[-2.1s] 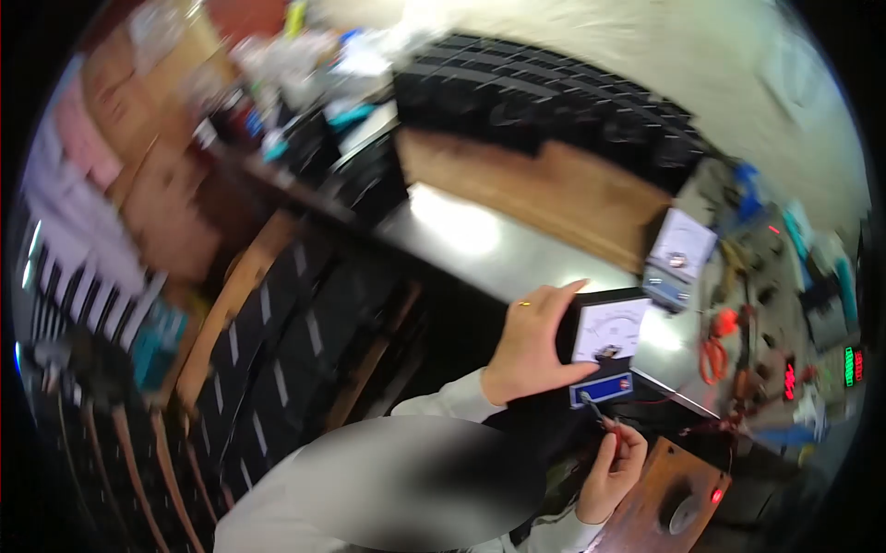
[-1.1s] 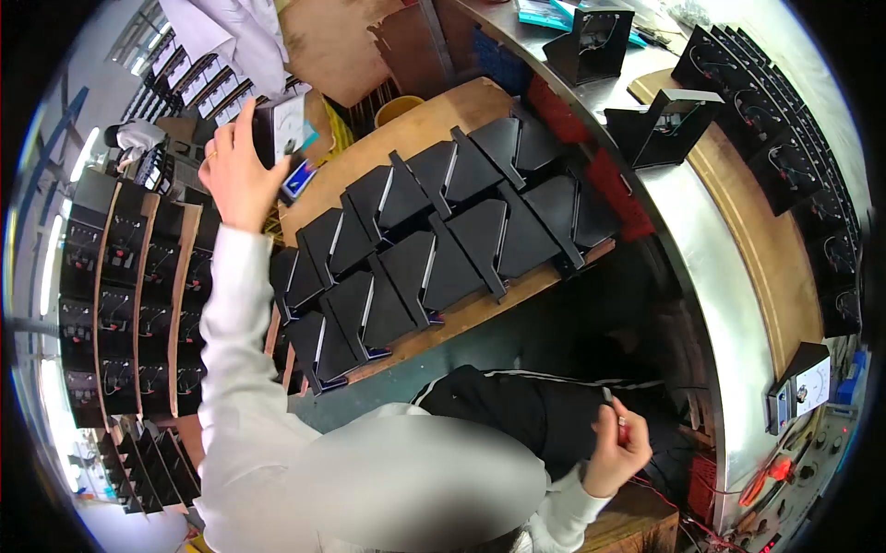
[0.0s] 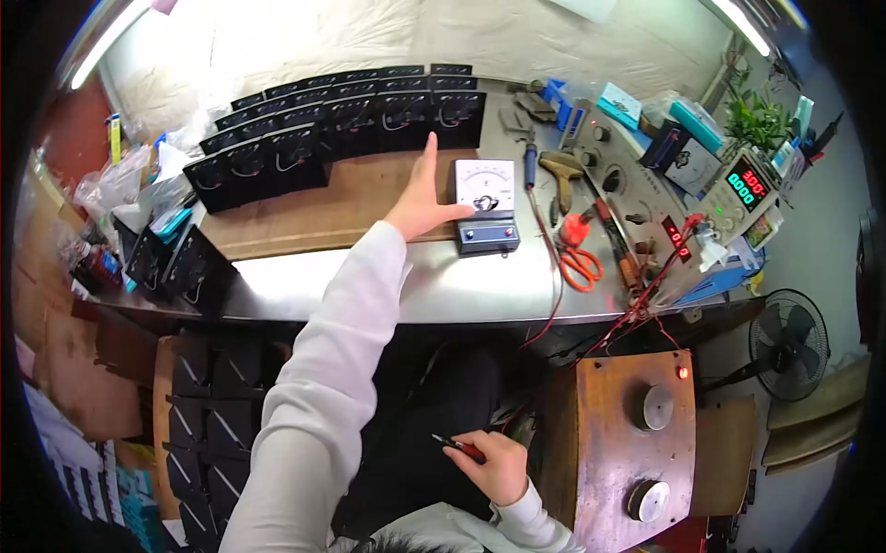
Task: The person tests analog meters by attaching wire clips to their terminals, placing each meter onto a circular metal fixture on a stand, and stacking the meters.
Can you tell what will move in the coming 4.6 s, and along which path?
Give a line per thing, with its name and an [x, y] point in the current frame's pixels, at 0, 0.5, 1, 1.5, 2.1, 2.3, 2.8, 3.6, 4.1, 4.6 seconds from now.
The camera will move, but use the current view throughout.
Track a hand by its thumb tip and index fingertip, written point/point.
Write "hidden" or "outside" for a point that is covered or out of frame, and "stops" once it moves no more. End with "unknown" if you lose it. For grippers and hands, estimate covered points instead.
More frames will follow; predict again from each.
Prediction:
analog voltmeter with blue terminal panel: [486, 205] [440, 305] [444, 309] [439, 307] [440, 309] [441, 308] [462, 343] [681, 493] [429, 306] [435, 305]
red alligator clip with lead: [469, 451] [501, 418] [457, 384] [486, 354] [488, 356] [488, 355] hidden hidden hidden [478, 358]
black alligator clip with lead: [448, 442] [482, 405] [435, 368] [437, 369] [439, 374] [441, 373] hidden hidden hidden [438, 362]
left hand: [467, 207]/[430, 134] [429, 326]/[402, 247] [419, 326]/[396, 242] [420, 326]/[396, 241] [423, 332]/[402, 243] [435, 332]/[406, 242] [465, 365]/[465, 297] [470, 410]/[489, 386] [430, 336]/[385, 257] [430, 326]/[403, 243]
right hand: [446, 450]/[459, 441] [476, 416]/[490, 408] [433, 383]/[454, 374] [476, 359]/[491, 356] [454, 359]/[498, 312] [452, 378]/[503, 330] [441, 385]/[526, 332] [657, 482]/[696, 499] [427, 361]/[484, 288] [463, 368]/[499, 342]

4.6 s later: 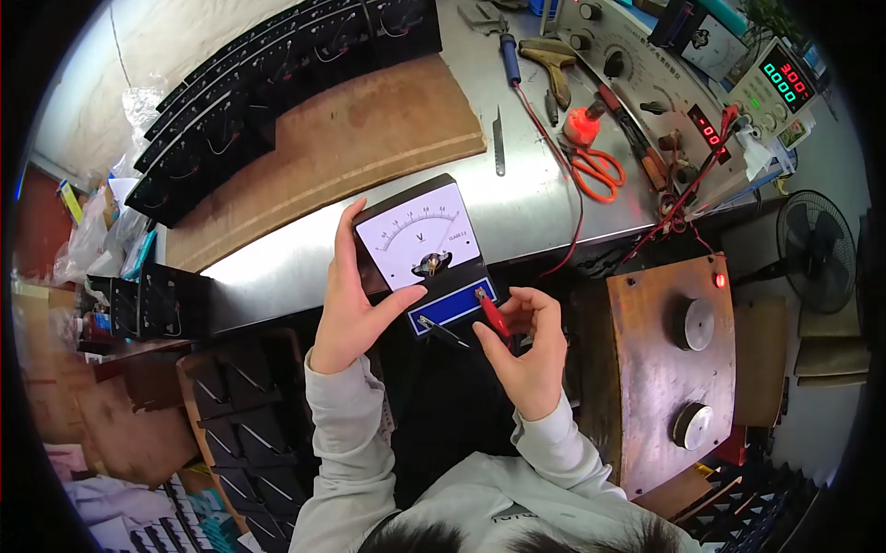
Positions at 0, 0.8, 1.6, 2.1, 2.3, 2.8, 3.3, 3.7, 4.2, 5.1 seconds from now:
analog voltmeter with blue terminal panel: [428, 254] [427, 255] [178, 468] [246, 525] [258, 531] hidden hidden hidden hidden hidden
analog voltmeter with blue terminal panel: [184, 163] [184, 163] [184, 163] [184, 163] [184, 163] [184, 163] [211, 177] [275, 199] [406, 265] [428, 254]
analog voltmeter with blue terminal panel: [235, 130] [235, 130] [235, 130] [235, 130] [235, 130] [235, 130] [256, 138] [329, 133] stops
red alligator clip with lead: [491, 314] [495, 315] [467, 371] [486, 358] [495, 352] [484, 382] [556, 375] [546, 378] [498, 375] [496, 308]
black alligator clip with lead: [443, 333] [444, 335] [444, 366] [452, 370] [455, 372] [463, 376] [540, 367] [527, 369] [477, 362] [441, 338]
left hand: [424, 290]/[364, 195] [425, 294]/[361, 196] [193, 481]/[145, 480] [227, 528]/[226, 521] [247, 533]/[247, 532] [122, 248]/[110, 220] [214, 159]/[209, 145] [330, 198]/[286, 162] [395, 296]/[317, 213] [415, 287]/[354, 188]
right hand: [476, 329]/[514, 288] [482, 324]/[502, 314] [444, 376]/[447, 367] [466, 362]/[472, 353] [478, 355]/[484, 348] [461, 383]/[469, 372] [538, 375]/[548, 369] [526, 379]/[539, 369] [469, 369]/[483, 360] [496, 314]/[512, 312]

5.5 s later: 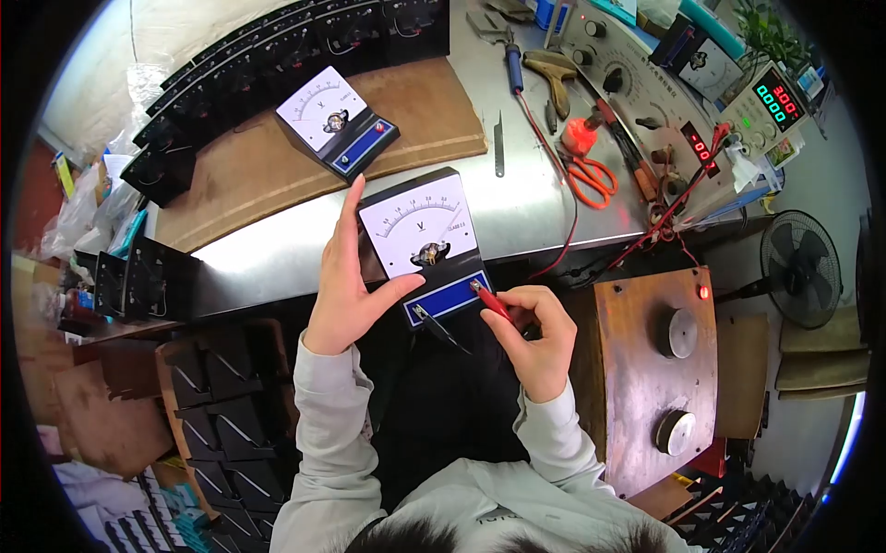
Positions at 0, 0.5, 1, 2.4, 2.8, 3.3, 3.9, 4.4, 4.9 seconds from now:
analog voltmeter with blue terminal panel: [426, 246] [528, 332] [700, 425] [702, 424] [533, 298] [422, 249] [422, 248] [420, 250] [326, 352]
red alligator clip with lead: [491, 301] hidden hidden hidden hidden [489, 310] [489, 308] [492, 308] [433, 414]
black alligator clip with lead: [436, 328] hidden hidden hidden hidden [432, 327] [433, 327] [438, 329] [404, 407]
left hand: [413, 281]/[361, 177] [527, 381]/[539, 318] [545, 411]/[586, 375] [535, 422]/[551, 399] [494, 353]/[450, 288] [419, 284]/[365, 173] [420, 279]/[364, 172] [424, 288]/[355, 180] [322, 388]/[243, 369]
right hand: [484, 315]/[503, 299] [503, 387]/[595, 321] [680, 423]/[713, 447] [677, 421]/[712, 438] [509, 352]/[593, 287] [478, 314]/[520, 255] [480, 317]/[512, 283] [482, 316]/[500, 309] [410, 416]/[406, 405]

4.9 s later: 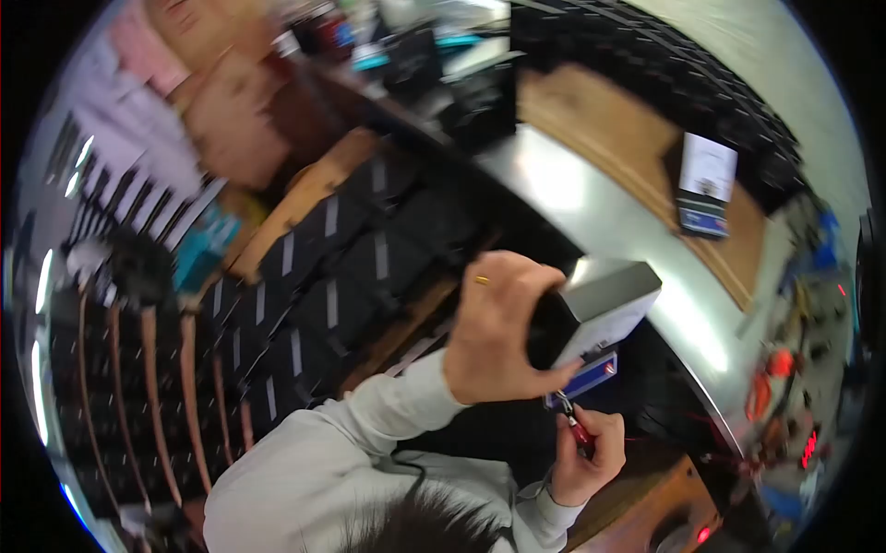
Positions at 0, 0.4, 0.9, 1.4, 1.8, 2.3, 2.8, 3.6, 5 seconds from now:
analog voltmeter with blue terminal panel: [595, 326] [222, 226] hidden hidden hidden hidden hidden hidden hidden
analog voltmeter with blue terminal panel: [703, 185] [703, 185] [703, 185] [699, 186] [695, 338] [692, 338] [696, 336] [695, 334] outside
red alligator clip with lead: [580, 434] [572, 423] [579, 436] [595, 464] [619, 468] [650, 413] [679, 402] [688, 415] hidden
black alligator clip with lead: [566, 409] [563, 409] [570, 421] [592, 447] [621, 447] [649, 387] [652, 388] [647, 387] hidden
left hand: [564, 344]/[557, 271] [220, 236]/[198, 203] [244, 267]/[244, 230] [688, 191]/[663, 102] [669, 345]/[717, 261] [664, 336]/[714, 257] [667, 343]/[720, 261] [672, 350]/[709, 262] [595, 502]/[603, 504]
right hand: [556, 417]/[576, 411] [556, 417]/[570, 407] [563, 429]/[578, 419] [585, 453]/[601, 454] [611, 450]/[624, 455] [637, 393]/[651, 405] [672, 398]/[678, 415] [675, 394]/[722, 390] outside

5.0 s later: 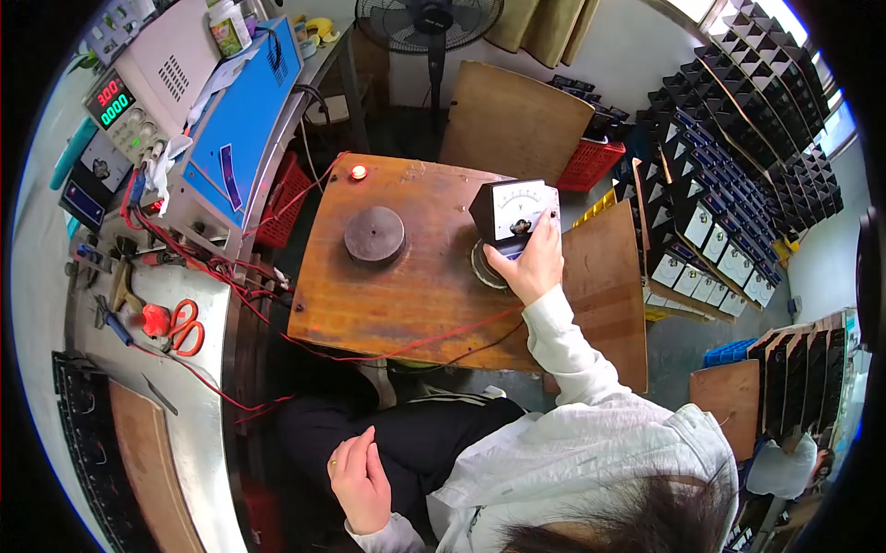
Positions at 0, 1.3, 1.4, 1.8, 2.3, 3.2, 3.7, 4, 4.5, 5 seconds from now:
analog voltmeter with blue terminal panel: [515, 218] [289, 366] [229, 470] [209, 504] [208, 499] outside outside hidden hidden hidden
analog voltmeter with blue terminal panel: outside outside outside outside outside outside outside outside outside [160, 551]
red alligator clip with lead: hidden hidden hidden [249, 482] [252, 483] [321, 458] [324, 464] [323, 460] [347, 437] [328, 447]
black alligator clip with lead: hidden hidden hidden [261, 522] [260, 524] [315, 466] [317, 470] [313, 468] [333, 444] [316, 455]
left hand: [375, 447]/[371, 434] [318, 489]/[276, 478] [276, 506]/[222, 523] [234, 515]/[176, 519] [231, 512]/[166, 509] unknown
right hand: [488, 250]/[551, 208] [314, 408]/[295, 317] [279, 488]/[210, 424] [259, 488]/[226, 463] [263, 495]/[252, 479] [325, 469]/[319, 462] [325, 475]/[316, 467] [322, 470]/[314, 462] [344, 449]/[336, 439] [327, 458]/[317, 448]

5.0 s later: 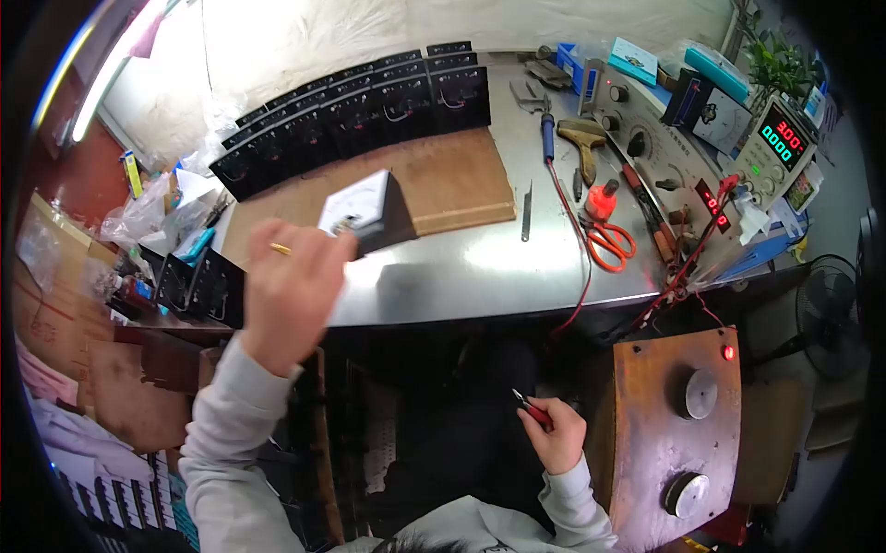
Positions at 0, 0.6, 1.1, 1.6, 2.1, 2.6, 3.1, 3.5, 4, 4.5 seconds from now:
analog voltmeter with blue terminal panel: [363, 217] [445, 287] [455, 288] [452, 287] [452, 288] [673, 451] [713, 486] [714, 486] [714, 483] [720, 487]
red alligator clip with lead: [537, 413] [519, 402] [477, 372] [501, 335] [505, 343] hidden hidden hidden hidden hidden
black alligator clip with lead: [523, 401] [504, 385] [453, 355] [450, 357] [452, 360] hidden hidden hidden hidden hidden
left hand: [333, 260]/[345, 240] [433, 305]/[381, 229] [440, 315]/[394, 223] [435, 312]/[399, 217] [438, 317]/[402, 223] [551, 466]/[585, 428] [543, 459]/[555, 451] [547, 460]/[551, 455] [535, 461]/[551, 450] [533, 463]/[550, 448]
right hand: [522, 413]/[533, 402] [494, 394]/[510, 389] [455, 374]/[472, 366] [495, 337]/[512, 338] [476, 345]/[511, 303] [641, 464]/[705, 459] [697, 478]/[727, 508] [697, 476]/[727, 509] [696, 477]/[725, 507] [698, 478]/[727, 495]

